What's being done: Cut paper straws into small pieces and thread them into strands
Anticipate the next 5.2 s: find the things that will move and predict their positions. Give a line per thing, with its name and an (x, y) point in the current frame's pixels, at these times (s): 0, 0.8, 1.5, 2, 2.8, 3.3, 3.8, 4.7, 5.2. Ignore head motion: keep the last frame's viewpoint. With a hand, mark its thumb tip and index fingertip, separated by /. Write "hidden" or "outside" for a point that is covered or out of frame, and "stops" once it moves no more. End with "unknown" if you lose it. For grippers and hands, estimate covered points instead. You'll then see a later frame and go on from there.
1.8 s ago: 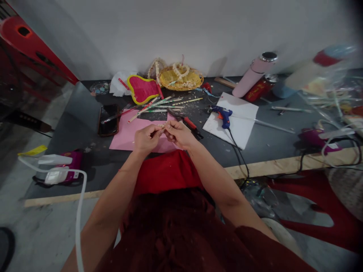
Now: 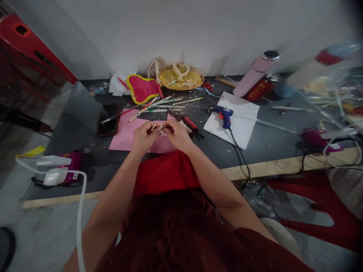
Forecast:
left hand: (160, 129)/(160, 129) (159, 128)/(160, 129) (161, 130)/(163, 129) (161, 130)/(162, 128) (162, 130)/(164, 128) (161, 130)/(162, 128) (151, 125)/(155, 120) (154, 128)/(159, 124) (155, 128)/(159, 124)
right hand: (164, 129)/(163, 129) (163, 127)/(162, 129) (163, 126)/(165, 132) (163, 126)/(164, 131) (163, 126)/(165, 131) (164, 125)/(165, 131) (172, 130)/(168, 130) stops

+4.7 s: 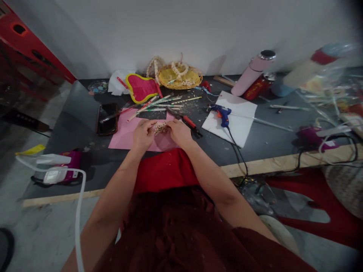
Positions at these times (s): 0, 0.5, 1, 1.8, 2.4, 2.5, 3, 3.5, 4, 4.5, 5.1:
left hand: (154, 127)/(158, 123) (154, 127)/(158, 123) (156, 127)/(159, 125) (159, 127)/(161, 127) (159, 127)/(161, 128) (159, 128)/(161, 128) (160, 129)/(162, 128) (160, 127)/(159, 128) stops
right hand: (170, 127)/(166, 126) (171, 126)/(168, 126) (165, 127)/(164, 126) (163, 126)/(162, 127) (164, 126)/(163, 128) (164, 127)/(163, 128) (164, 126)/(165, 129) (163, 124)/(164, 128) stops

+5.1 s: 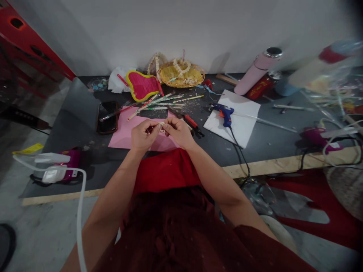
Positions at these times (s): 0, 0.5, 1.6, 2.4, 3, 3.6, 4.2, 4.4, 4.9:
red-handled pruning shears: (187, 119) (187, 119) (188, 110) (162, 117) (162, 121) stops
short strand of paper straw pieces: (161, 124) (161, 124) (155, 123) (137, 111) (142, 115) (143, 116) stops
left hand: (159, 126)/(159, 127) (159, 126)/(159, 127) (156, 124)/(156, 124) (138, 113)/(141, 117) (147, 118)/(148, 120) (148, 118)/(150, 121) stops
right hand: (162, 124)/(164, 127) (163, 124)/(165, 126) (186, 111)/(187, 114) (171, 133)/(164, 123) (172, 133)/(164, 122) (174, 133)/(167, 116) stops

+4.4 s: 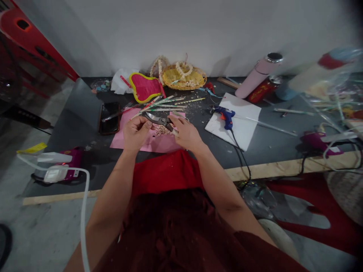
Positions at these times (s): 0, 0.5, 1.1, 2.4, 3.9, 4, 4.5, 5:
red-handled pruning shears: (166, 123) (166, 124) (168, 124) (166, 123) (173, 120) (179, 115) (185, 120) (192, 122)
short strand of paper straw pieces: (146, 118) (147, 119) (147, 118) (145, 118) (132, 112) (137, 112) (159, 124) (164, 126)
left hand: (152, 121)/(151, 125) (152, 122)/(152, 124) (152, 122)/(153, 125) (151, 123)/(153, 123) (135, 113)/(140, 118) (137, 113)/(141, 117) (159, 126)/(161, 124) (162, 130)/(165, 128)
right hand: (175, 132)/(168, 117) (176, 134)/(168, 117) (177, 132)/(169, 119) (176, 134)/(168, 117) (174, 129)/(174, 113) (178, 126)/(183, 110) (182, 126)/(192, 108) (170, 123)/(168, 126)

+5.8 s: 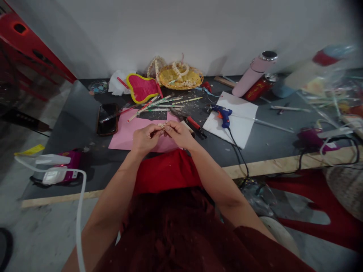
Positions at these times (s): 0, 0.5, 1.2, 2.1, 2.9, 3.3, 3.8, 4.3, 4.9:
short strand of paper straw pieces: (162, 127) (161, 126) (155, 126) (153, 124) (154, 126) (156, 127) (158, 127) stops
right hand: (164, 127)/(165, 133) (164, 126)/(163, 130) (169, 124)/(166, 124) (166, 128)/(164, 126) (162, 130)/(160, 128) stops

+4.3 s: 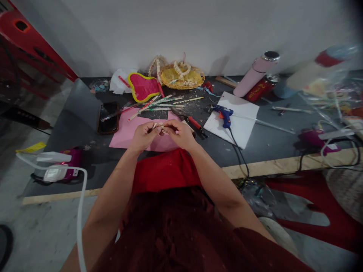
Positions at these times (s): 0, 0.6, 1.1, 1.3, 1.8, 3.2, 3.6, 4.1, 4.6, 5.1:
short strand of paper straw pieces: (159, 126) (161, 128) (164, 126) (167, 129) (165, 128) (161, 129) stops
left hand: (163, 128)/(163, 132) (161, 131)/(163, 133) (163, 130)/(167, 129) (165, 131)/(169, 127) (161, 132)/(166, 128) (160, 131)/(164, 127) stops

